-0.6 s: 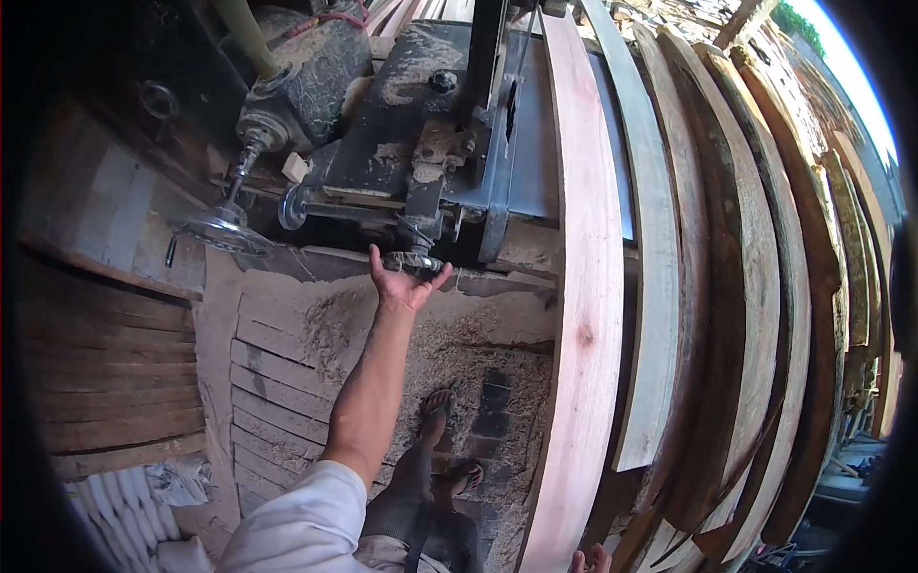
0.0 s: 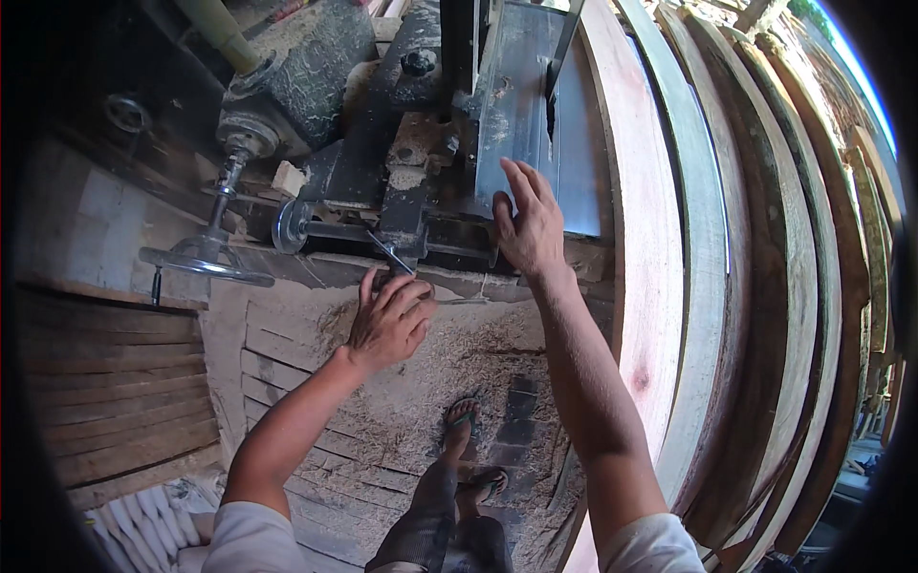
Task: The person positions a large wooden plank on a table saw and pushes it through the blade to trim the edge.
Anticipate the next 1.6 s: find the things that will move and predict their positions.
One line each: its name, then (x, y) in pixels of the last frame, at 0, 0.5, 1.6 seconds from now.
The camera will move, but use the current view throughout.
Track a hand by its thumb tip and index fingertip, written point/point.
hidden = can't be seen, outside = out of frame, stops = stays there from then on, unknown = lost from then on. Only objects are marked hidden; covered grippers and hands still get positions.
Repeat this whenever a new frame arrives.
long pinkish wooden plank: (647, 265) (647, 265) (596, 390)
metal saw fence with adjustment knob: (413, 160) (422, 155) (423, 333)
left hand: (423, 326)/(425, 308) (385, 272)/(384, 283) (535, 559)/(526, 555)
right hand: (504, 189)/(504, 166) (408, 293)/(430, 286) outside/(546, 570)

